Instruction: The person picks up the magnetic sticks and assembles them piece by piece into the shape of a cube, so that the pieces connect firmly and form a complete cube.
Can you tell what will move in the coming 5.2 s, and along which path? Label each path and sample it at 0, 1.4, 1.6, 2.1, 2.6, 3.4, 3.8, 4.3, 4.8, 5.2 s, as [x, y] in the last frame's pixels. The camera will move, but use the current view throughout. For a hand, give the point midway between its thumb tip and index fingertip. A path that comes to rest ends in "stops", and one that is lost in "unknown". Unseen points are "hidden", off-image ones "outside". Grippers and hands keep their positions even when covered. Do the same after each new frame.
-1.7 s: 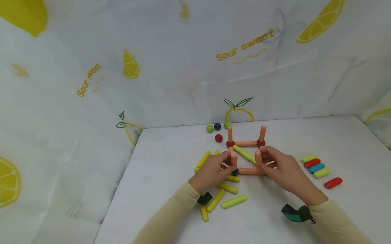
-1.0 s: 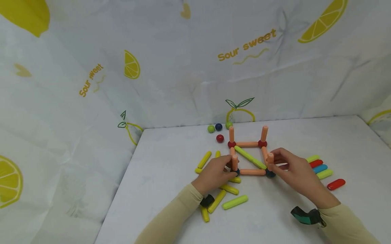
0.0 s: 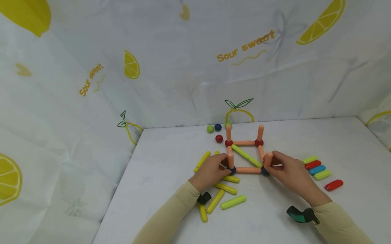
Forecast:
green magnetic ball: [210, 129] [232, 131] [256, 144] [270, 150] stops
green magnetic ball: [228, 125] [228, 125] [228, 125] [228, 125] [228, 125] [225, 120] [225, 144] [229, 150] stops
left hand: [237, 169] [239, 133] [262, 147] [275, 149] [229, 116] [232, 121] [233, 144] [237, 153] [217, 166] [193, 202]
right hand: [270, 166] [267, 157] [267, 157] [270, 157] [269, 159] [268, 161] [268, 157] [267, 154] [269, 151] [270, 151]

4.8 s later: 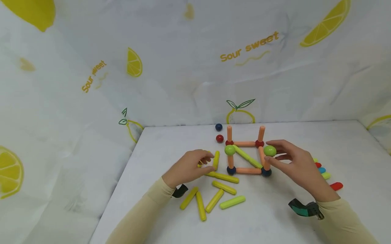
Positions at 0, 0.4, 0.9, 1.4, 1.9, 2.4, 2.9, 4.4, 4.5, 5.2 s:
long yellow magnetic stick: [189, 199] [191, 194] [216, 166] [256, 144] [251, 147] stops
long light green magnetic stick: [233, 202] [233, 202] [233, 202] [233, 202] [233, 202] [233, 202] [233, 202] [233, 202] [235, 203] [234, 182]
short light green magnetic stick: [326, 176] [326, 176] [326, 176] [326, 176] [326, 176] [326, 176] [326, 176] [326, 176] [324, 179] [296, 181]
left hand: [218, 166] [194, 201] [217, 172] [257, 149] [253, 151] [251, 153] [245, 153] [232, 207] [233, 211] [235, 186]
right hand: [271, 151] [271, 151] [272, 152] [273, 152] [272, 151] [273, 152] [273, 151] [334, 181] [331, 182] [296, 184]

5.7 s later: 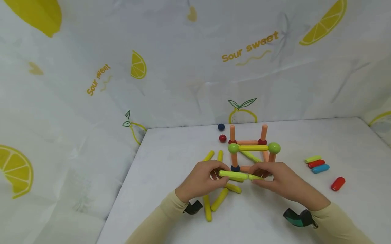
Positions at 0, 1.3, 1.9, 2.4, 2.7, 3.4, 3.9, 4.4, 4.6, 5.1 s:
magnetic cube frame with orange sticks: [251, 153] [251, 153] [251, 153] [251, 153] [251, 154] [258, 145] [250, 146] stops
green magnetic ball: [274, 148] [274, 148] [274, 148] [274, 148] [274, 148] [269, 147] [242, 146] [234, 145] stops
green magnetic ball: [233, 148] [233, 148] [233, 148] [233, 148] [233, 148] [238, 127] [234, 119] stops
long yellow magnetic stick: [254, 148] [254, 148] [254, 148] [254, 148] [254, 148] [253, 136] [238, 131] [232, 131] [231, 130] [236, 126]
long light green magnetic stick: [234, 175] [249, 158] [248, 156] [248, 157] [248, 157] [248, 143] [235, 139] hidden hidden hidden
short light green magnetic stick: [256, 178] [267, 169] [263, 166] [262, 166] [262, 166] [256, 159] hidden hidden hidden hidden
left hand: [234, 178] [262, 164] [260, 161] [247, 172] [236, 169] [237, 149] [233, 148] [238, 162] [238, 162] [226, 138]
right hand: [253, 178] [284, 157] [275, 169] [280, 162] [276, 143] [284, 147] [274, 163] [267, 166] [266, 166] [267, 154]

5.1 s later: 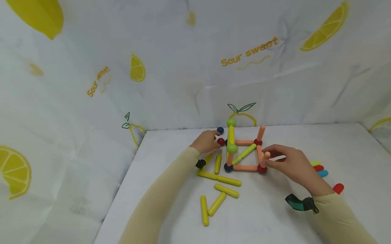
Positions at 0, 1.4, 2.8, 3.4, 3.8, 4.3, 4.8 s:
red magnetic ball: [221, 142] [268, 149] stops
long yellow magnetic stick: [208, 159] hidden [204, 144] [250, 145] [249, 147] stops
left hand: [224, 141] [252, 147] [210, 149] [252, 148] [250, 149] [245, 147] [214, 152]
right hand: [265, 158] [268, 152] [269, 147] [269, 148] [269, 148] [265, 147] [288, 144]

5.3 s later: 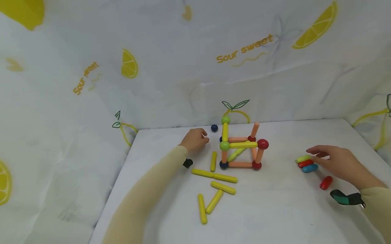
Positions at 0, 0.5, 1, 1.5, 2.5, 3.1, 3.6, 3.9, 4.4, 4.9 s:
long yellow magnetic stick: [214, 161] [214, 161] [211, 155] [215, 172] [225, 161] [231, 165] [242, 162] [244, 157] [243, 153] [240, 152]
short light green magnetic stick: [303, 159] [301, 158] [300, 159] [255, 175] [241, 175] [240, 176] [253, 177] [253, 170] [250, 164] [248, 161]
left hand: [212, 140] [217, 155] [216, 159] [223, 173] [229, 166] [233, 168] [248, 166] [248, 160] [246, 157] [244, 155]
right hand: [317, 157] [312, 157] [304, 162] [258, 177] [241, 174] [241, 177] [268, 161] [267, 153] [259, 167] [259, 163]

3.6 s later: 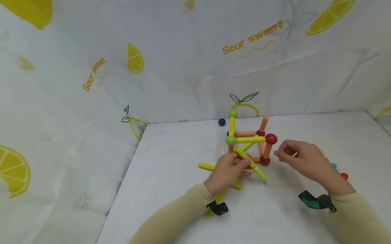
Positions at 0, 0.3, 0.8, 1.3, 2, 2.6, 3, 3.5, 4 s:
magnetic cube frame with orange sticks: [248, 141] [248, 141] [248, 141] [248, 140] [248, 140] [248, 142] [246, 140] [233, 138] [235, 135]
green magnetic ball: [231, 140] [231, 140] [231, 140] [228, 139] [228, 139] [227, 140] [224, 127] [218, 116] [218, 115]
green magnetic ball: [232, 114] [232, 114] [232, 114] [233, 113] [232, 113] [232, 114] [248, 110] [251, 115] [251, 115]
long yellow magnetic stick: [232, 126] [232, 126] [232, 126] [231, 126] [230, 126] [230, 126] [236, 119] [234, 116] [234, 115]
red magnetic ball: [271, 139] [271, 139] [271, 139] [268, 140] [268, 139] [268, 141] [255, 146] [220, 142] [220, 141]
long yellow magnetic stick: [250, 140] [250, 140] [250, 140] [248, 140] [247, 139] [247, 140] [239, 136] [218, 128] [219, 126]
long yellow magnetic stick: [246, 158] [245, 153] [243, 150] [240, 148] [241, 148] [242, 149] [235, 143] hidden hidden
short light green magnetic stick: [260, 174] [261, 167] [258, 160] [256, 156] [257, 155] [257, 156] [246, 156] hidden hidden
left hand: [255, 162] [255, 156] [254, 152] [252, 150] [256, 153] [230, 161] [228, 149] [220, 132] [224, 127]
right hand: [277, 157] [277, 149] [267, 163] [268, 159] [266, 158] [269, 135] [276, 144] [259, 159] [256, 153]

